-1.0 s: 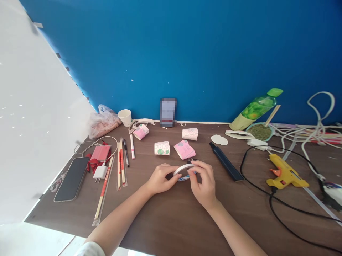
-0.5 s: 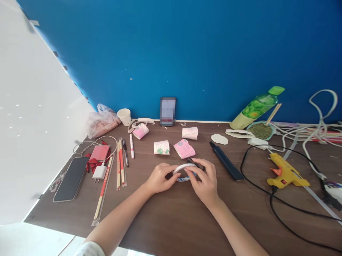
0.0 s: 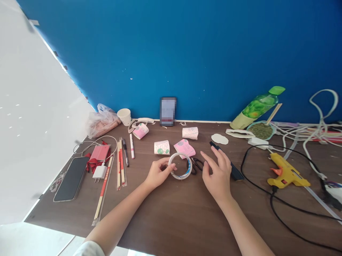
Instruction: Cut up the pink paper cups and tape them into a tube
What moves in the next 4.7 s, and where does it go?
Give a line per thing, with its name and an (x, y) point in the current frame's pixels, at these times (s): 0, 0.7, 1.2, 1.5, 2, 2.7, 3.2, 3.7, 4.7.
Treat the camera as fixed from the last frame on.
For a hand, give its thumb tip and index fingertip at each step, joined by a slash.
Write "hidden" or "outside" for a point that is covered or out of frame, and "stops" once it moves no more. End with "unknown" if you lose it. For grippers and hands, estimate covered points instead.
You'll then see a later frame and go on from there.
white tape roll: (180, 166) (178, 163) (178, 162) (180, 164) (179, 163) (180, 160) (177, 158) (181, 165) (181, 165)
left hand: (175, 164)/(176, 162) (173, 161)/(173, 157) (173, 161)/(173, 157) (175, 164)/(175, 160) (175, 163)/(174, 159) (178, 169)/(172, 162) (176, 167)/(168, 163) (176, 167)/(171, 163) (174, 165)/(172, 164)
right hand: (205, 162)/(200, 156) (185, 173)/(182, 175) (183, 173)/(180, 173) (182, 175)/(180, 178) (193, 168)/(191, 171) (181, 173)/(179, 173) (207, 161)/(206, 162) (198, 168)/(195, 167) (194, 168)/(194, 164)

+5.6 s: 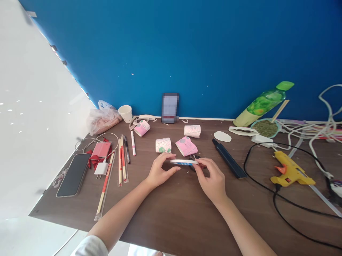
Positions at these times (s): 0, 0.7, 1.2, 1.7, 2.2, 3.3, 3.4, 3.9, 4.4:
white tape roll: (184, 162) (183, 163) (182, 167) (192, 172) (180, 166) (172, 164) (173, 166) (152, 144) (142, 145)
small strip of white tape: hidden hidden hidden hidden hidden hidden (194, 173) (210, 163) (209, 145)
left hand: (179, 167)/(177, 157) (177, 163)/(174, 162) (177, 162)/(175, 159) (180, 171)/(181, 171) (185, 177)/(187, 179) (180, 174)/(177, 176) (181, 175)/(179, 177) (156, 148)/(159, 151) (153, 148)/(155, 143)
right hand: (197, 164)/(195, 162) (196, 167)/(197, 166) (194, 173)/(198, 176) (204, 165)/(209, 169) (200, 168)/(204, 170) (190, 172)/(186, 172) (191, 173)/(185, 174) (205, 169)/(209, 164) (192, 155)/(209, 140)

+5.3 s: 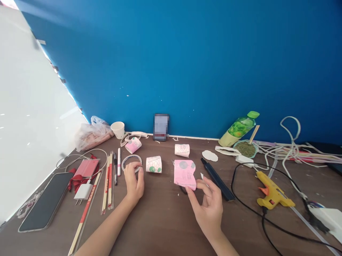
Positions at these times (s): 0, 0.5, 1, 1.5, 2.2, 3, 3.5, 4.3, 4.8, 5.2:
pale paper cup with green spots: (154, 164) (154, 164) (154, 164) (154, 164) (156, 144) (169, 176) (174, 176) stops
small strip of white tape: (202, 176) (197, 170) (192, 167) (199, 165) (205, 166) (176, 186) hidden hidden hidden hidden
left hand: (139, 168)/(141, 165) (131, 161)/(129, 156) (136, 149)/(130, 140) (134, 153)/(134, 140) (159, 153)/(159, 140) (164, 176)/(169, 169) (172, 185)/(174, 177) (171, 184)/(176, 180) stops
right hand: (190, 189)/(199, 181) (188, 182)/(194, 177) (186, 181)/(192, 169) (190, 178)/(199, 166) (194, 177)/(205, 166) (180, 188)/(178, 190) (179, 186)/(177, 189) (177, 187)/(176, 190) (177, 186)/(176, 188) (176, 185)/(179, 185)

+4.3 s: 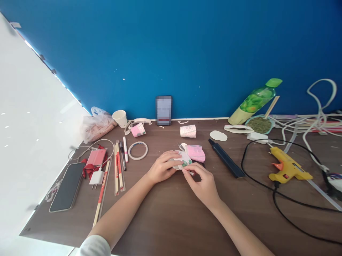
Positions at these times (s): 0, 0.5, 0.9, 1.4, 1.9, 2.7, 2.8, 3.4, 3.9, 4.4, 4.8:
pale paper cup with green spots: (183, 160) (182, 159) (181, 159) (180, 163) (180, 163) (179, 167) stops
left hand: (179, 167)/(184, 163) (178, 167)/(184, 163) (178, 166)/(184, 163) (178, 166)/(180, 163) (179, 167)/(180, 164) (184, 171)/(184, 167) (185, 171)/(184, 168) (186, 172)/(186, 171) (187, 173)/(187, 172) (187, 173)/(187, 171) (186, 172)/(184, 169)
right hand: (185, 169)/(184, 172) (184, 169)/(184, 171) (184, 168)/(187, 167) (188, 169)/(185, 164) (188, 167)/(185, 166) (190, 168)/(186, 167) (191, 168)/(187, 167) (187, 170)/(184, 170) (189, 170)/(188, 172) (191, 169)/(192, 171) (192, 168)/(192, 170)

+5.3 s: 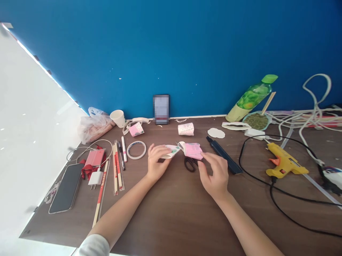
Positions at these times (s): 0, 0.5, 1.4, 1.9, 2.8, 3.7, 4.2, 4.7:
white tape roll: (136, 150) (136, 150) (156, 149) (174, 159) (176, 163) (173, 163) (175, 164) (175, 165)
pale paper cup with green spots: (171, 151) (166, 149) (163, 149) stops
left hand: (173, 156)/(172, 154) (161, 158)/(168, 148) (160, 160)/(160, 159) (173, 173)/(179, 169) (163, 163)/(168, 160) (172, 171)/(171, 164) (171, 170)/(173, 165) (170, 168)/(172, 167)
right hand: (199, 161)/(198, 154) (196, 158)/(192, 152) (189, 164)/(186, 156) (186, 165)/(187, 156) (187, 166)/(185, 160) (186, 166)/(184, 158) (189, 164)/(184, 160) (188, 164)/(186, 157)

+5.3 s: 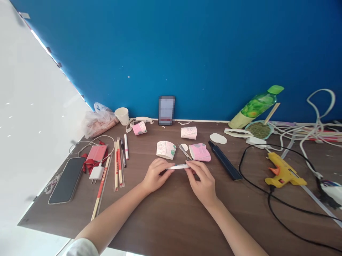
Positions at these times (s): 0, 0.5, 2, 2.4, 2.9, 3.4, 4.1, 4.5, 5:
left hand: (172, 170)/(176, 165) (173, 171)/(177, 167) (173, 172)/(177, 174) (171, 170)/(175, 167) (168, 170)/(173, 164) (172, 175)/(180, 168) stops
right hand: (188, 169)/(184, 162) (189, 171)/(185, 171) (188, 167)/(188, 172) (196, 163)/(192, 164) (193, 165)/(191, 163) (188, 172)/(186, 171) (188, 172)/(184, 171) (189, 173)/(183, 170) (189, 175)/(183, 170)

